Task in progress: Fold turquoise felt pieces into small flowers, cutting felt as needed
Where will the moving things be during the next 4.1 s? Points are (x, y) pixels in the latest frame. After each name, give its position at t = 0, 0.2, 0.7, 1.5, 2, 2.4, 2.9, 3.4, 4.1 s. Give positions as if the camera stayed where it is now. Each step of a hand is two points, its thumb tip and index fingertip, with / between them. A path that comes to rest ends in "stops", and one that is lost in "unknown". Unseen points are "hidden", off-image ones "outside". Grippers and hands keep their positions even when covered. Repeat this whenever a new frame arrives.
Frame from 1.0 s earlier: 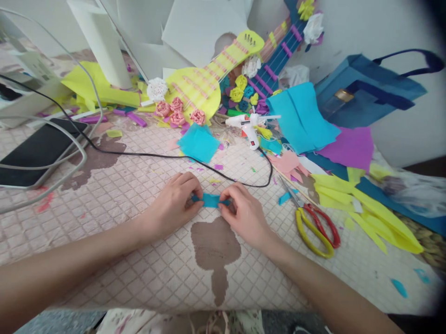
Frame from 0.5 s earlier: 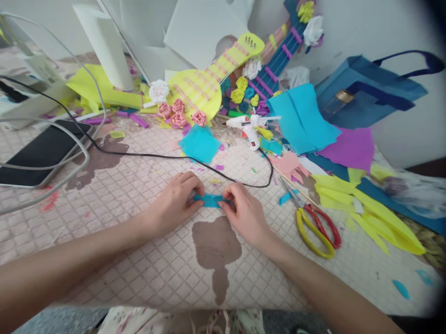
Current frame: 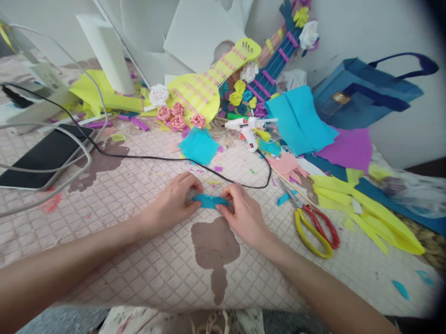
left hand: (197, 200)/(200, 194) (210, 201)/(206, 187) (198, 199)/(208, 200) (201, 199)/(206, 201) (199, 198)/(207, 201) (205, 210)/(206, 202) (203, 204)/(205, 202) (201, 198)/(201, 201) (201, 192)/(198, 197)
right hand: (221, 205)/(223, 200) (221, 204)/(222, 200) (226, 206)/(219, 199) (221, 209)/(214, 204) (221, 213)/(215, 208) (226, 207)/(217, 208) (223, 205)/(218, 207) (222, 207)/(218, 199) (222, 202)/(226, 207)

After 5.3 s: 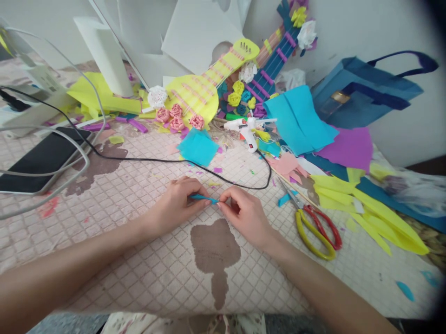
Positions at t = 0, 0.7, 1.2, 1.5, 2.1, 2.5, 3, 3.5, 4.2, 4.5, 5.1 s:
folded turquoise felt strip: (208, 199) (211, 199) (213, 198) (211, 199) (200, 200) (209, 201) (210, 201) (212, 197) (223, 201) stops
left hand: (208, 201)/(207, 202) (210, 199)/(209, 203) (209, 198)/(206, 201) (211, 200)/(208, 202) (214, 203)/(213, 206) (208, 195)/(215, 196) (211, 202)/(213, 206) (210, 197)/(206, 201) (223, 203)/(221, 202) (220, 199)/(217, 201) (222, 193)/(220, 191)
right hand: (222, 204)/(223, 206) (220, 202)/(218, 205) (226, 195)/(219, 197) (221, 201)/(223, 204) (216, 206)/(216, 208) (221, 202)/(222, 209) (220, 204)/(221, 209) (231, 195)/(224, 198) (227, 204)/(224, 207) (231, 203)/(227, 206) (236, 201)/(237, 205)

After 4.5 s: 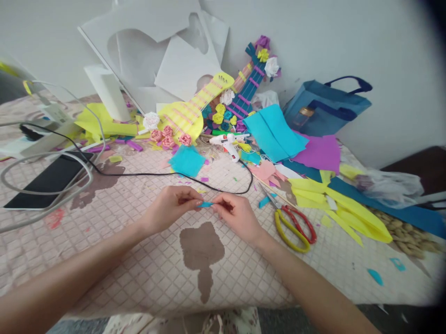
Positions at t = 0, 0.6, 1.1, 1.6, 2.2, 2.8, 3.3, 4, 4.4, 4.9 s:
folded turquoise felt strip: (206, 204) (205, 203) (224, 201) (274, 201) (277, 204) (248, 223) (239, 217) (235, 216) (225, 198) (227, 204)
folded turquoise felt strip: (265, 200) (265, 200) hidden hidden (272, 200) (266, 206) (241, 196) (225, 200) (224, 199) (226, 203)
left hand: (203, 204)/(202, 206) (204, 199)/(204, 198) (220, 201)/(213, 208) (274, 197)/(269, 202) (267, 208)/(271, 208) (264, 215)/(253, 226) (246, 205)/(240, 210) (230, 203)/(227, 200) (227, 201)/(225, 191) (226, 201)/(224, 202)
right hand: (214, 207)/(211, 210) (218, 205)/(219, 208) (265, 201)/(263, 206) (293, 218)/(293, 213) (280, 212)/(281, 209) (264, 218)/(259, 217) (244, 202)/(247, 203) (231, 208)/(231, 208) (233, 206)/(232, 200) (232, 207)/(229, 201)

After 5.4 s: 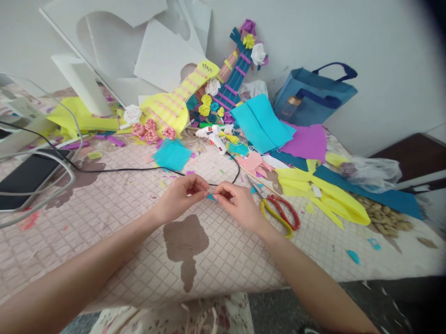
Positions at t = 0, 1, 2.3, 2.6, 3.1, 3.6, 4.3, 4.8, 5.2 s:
folded turquoise felt strip: (210, 197) (228, 196) (255, 186) (257, 187) (259, 187) (255, 189) (253, 190) stops
folded turquoise felt strip: (210, 197) (229, 196) (256, 186) (258, 187) (259, 187) (255, 189) (253, 190) stops
left hand: (209, 193)/(207, 191) (223, 196)/(218, 202) (248, 189)/(249, 192) (252, 190)/(252, 194) (253, 192)/(252, 197) (248, 190)/(250, 191) (247, 189)/(250, 190) (243, 193)/(248, 195) (200, 172)/(203, 174)
right hand: (214, 196)/(214, 200) (238, 194)/(234, 197) (281, 214)/(287, 203) (279, 212)/(285, 201) (280, 211)/(286, 201) (278, 215)/(284, 205) (274, 218)/(279, 206) (273, 215)/(277, 203) (244, 207)/(242, 203)

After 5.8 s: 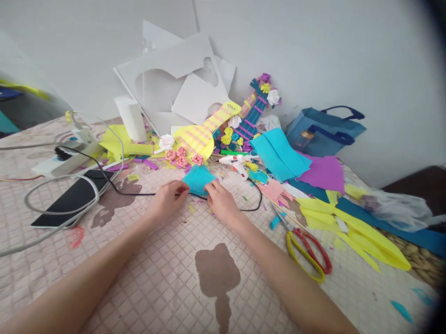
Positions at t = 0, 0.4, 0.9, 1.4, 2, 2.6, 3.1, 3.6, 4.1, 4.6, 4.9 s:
turquoise felt square: (199, 180) (199, 180) (199, 181) (207, 214) (206, 216) (206, 220) (206, 220) (205, 220) (203, 221) (204, 220) (206, 217)
left hand: (187, 192)/(189, 192) (186, 192)/(189, 190) (191, 195)/(193, 181) (199, 220)/(200, 226) (198, 231)/(197, 232) (199, 231)/(197, 235) (201, 227)/(200, 232) (198, 229)/(197, 234) (194, 233)/(195, 235) (197, 242)/(203, 232) (199, 231)/(201, 231)
right hand: (211, 196)/(204, 194) (209, 195)/(205, 196) (212, 195)/(206, 197) (219, 237)/(211, 225) (216, 232)/(213, 232) (214, 233)/(214, 235) (211, 230)/(210, 232) (212, 230)/(212, 232) (212, 230)/(211, 232) (213, 226)/(214, 228) (214, 225)/(217, 226)

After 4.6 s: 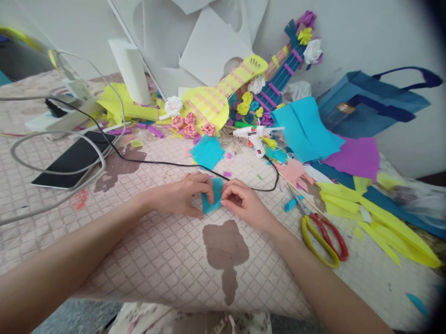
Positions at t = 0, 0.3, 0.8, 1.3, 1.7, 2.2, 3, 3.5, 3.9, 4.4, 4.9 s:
left hand: (204, 217)/(211, 207) (207, 206)/(209, 206) (211, 198)/(213, 202) (207, 207)/(210, 208) (208, 206)/(208, 210) (205, 206)/(203, 209) (205, 203)/(203, 206) stops
right hand: (223, 202)/(224, 204) (224, 201)/(227, 203) (221, 202)/(222, 204) (221, 207)/(221, 206) (224, 206)/(222, 207) (225, 207)/(224, 210) (226, 205)/(224, 206) (224, 203)/(222, 206) (222, 203)/(221, 204) (221, 203)/(223, 204) (219, 211)/(221, 205)

